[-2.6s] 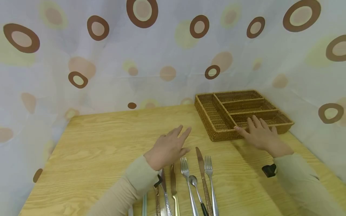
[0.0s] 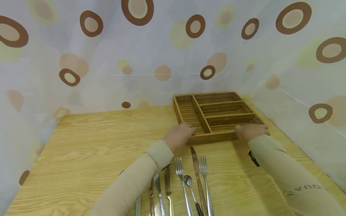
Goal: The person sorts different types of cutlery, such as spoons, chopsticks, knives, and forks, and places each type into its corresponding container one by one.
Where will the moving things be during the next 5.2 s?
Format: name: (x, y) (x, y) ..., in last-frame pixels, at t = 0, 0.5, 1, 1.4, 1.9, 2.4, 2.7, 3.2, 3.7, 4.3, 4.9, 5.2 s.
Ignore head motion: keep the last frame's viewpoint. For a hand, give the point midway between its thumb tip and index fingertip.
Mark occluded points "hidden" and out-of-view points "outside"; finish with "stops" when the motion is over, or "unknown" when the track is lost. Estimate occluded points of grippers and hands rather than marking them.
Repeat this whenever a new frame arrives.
silver fork: (207, 184) (207, 184) (207, 184) (207, 184) (207, 184) (207, 184) (207, 184) (207, 184) (207, 184) (207, 184) (258, 178) (258, 178)
left hand: (196, 135) (196, 135) (194, 135) (193, 135) (192, 135) (191, 136) (192, 136) (188, 123) (190, 133) stops

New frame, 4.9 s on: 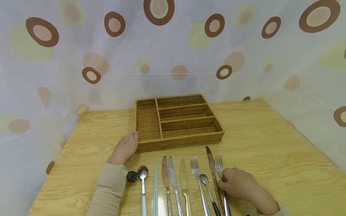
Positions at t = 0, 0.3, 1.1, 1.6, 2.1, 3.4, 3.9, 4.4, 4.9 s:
silver fork: (223, 184) (223, 184) (227, 174) (222, 155) (208, 138) (195, 132) (184, 135) hidden hidden
right hand: (225, 183) (225, 183) (227, 169) (221, 153) (208, 139) (190, 134) (188, 134) (187, 131) (199, 139)

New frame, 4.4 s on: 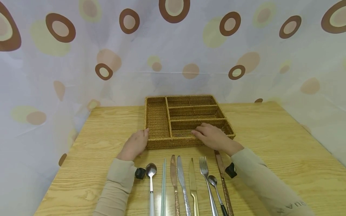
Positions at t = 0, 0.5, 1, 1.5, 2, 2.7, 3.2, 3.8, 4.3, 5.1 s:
copper table knife: (223, 181) (223, 181) (223, 181) (224, 182) (227, 182) (231, 181) (233, 178) (226, 158) (211, 129) (203, 113)
right hand: (196, 132) (209, 140) (223, 172) (226, 189) (234, 189) (236, 187) (236, 183) (231, 162) (219, 134) (213, 114)

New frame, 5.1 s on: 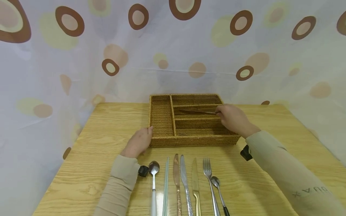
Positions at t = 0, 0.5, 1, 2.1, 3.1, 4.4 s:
small black-handled spoon: (223, 201) (223, 201) (223, 201) (223, 201) (224, 200) (234, 191)
right hand: (219, 114) (213, 116) (212, 116) (221, 137) (227, 197) (230, 188)

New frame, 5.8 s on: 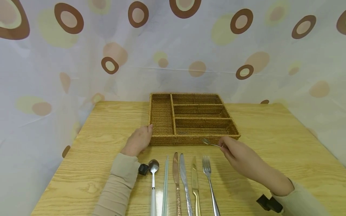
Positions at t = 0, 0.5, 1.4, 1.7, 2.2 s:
small black-handled spoon: (223, 148) (210, 129) (204, 104) (202, 101) (202, 101)
right hand: (221, 145) (210, 128) (204, 104) stops

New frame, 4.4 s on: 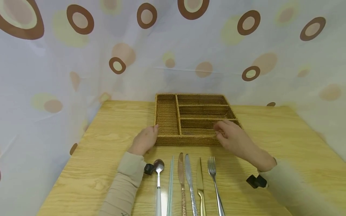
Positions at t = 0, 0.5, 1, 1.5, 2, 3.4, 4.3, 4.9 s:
silver fork: (215, 185) (215, 185) (218, 186) (225, 188) (230, 190) (228, 158) (214, 130) hidden
right hand: (218, 131) (218, 178) (221, 185) (226, 187) (228, 189) (225, 157) (211, 130) (206, 129)

